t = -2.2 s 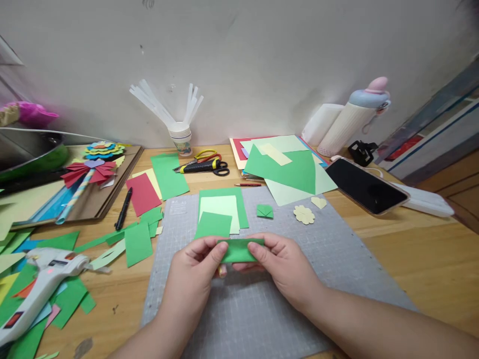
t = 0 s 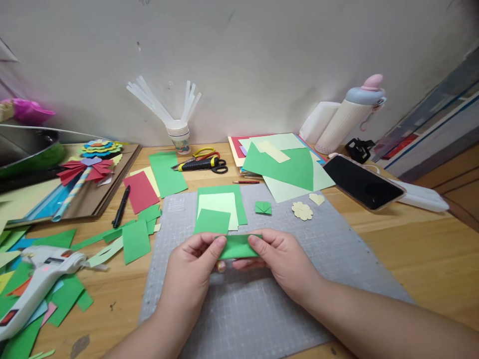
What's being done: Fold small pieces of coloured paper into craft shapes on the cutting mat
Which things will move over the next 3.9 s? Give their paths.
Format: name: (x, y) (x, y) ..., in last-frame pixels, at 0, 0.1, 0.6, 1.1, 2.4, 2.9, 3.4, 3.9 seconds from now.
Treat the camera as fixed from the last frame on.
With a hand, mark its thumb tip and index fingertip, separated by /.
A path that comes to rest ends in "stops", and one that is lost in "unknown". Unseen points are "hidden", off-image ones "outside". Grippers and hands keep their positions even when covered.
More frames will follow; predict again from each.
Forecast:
folded green paper rectangle: (239, 246) (238, 247) (239, 246) (238, 246) (229, 259) (237, 270) (239, 272) (241, 258)
left hand: (229, 237)/(224, 242) (229, 237)/(225, 243) (229, 239)/(224, 244) (229, 239)/(224, 241) (235, 242)/(228, 246) (248, 256)/(237, 258) (244, 252)/(237, 259) (245, 254)/(228, 264)
right hand: (247, 236)/(234, 242) (247, 235)/(234, 242) (246, 235)/(233, 241) (246, 235)/(238, 240) (239, 259)/(245, 269) (241, 256)/(251, 269) (243, 255)/(250, 267) (245, 249)/(256, 260)

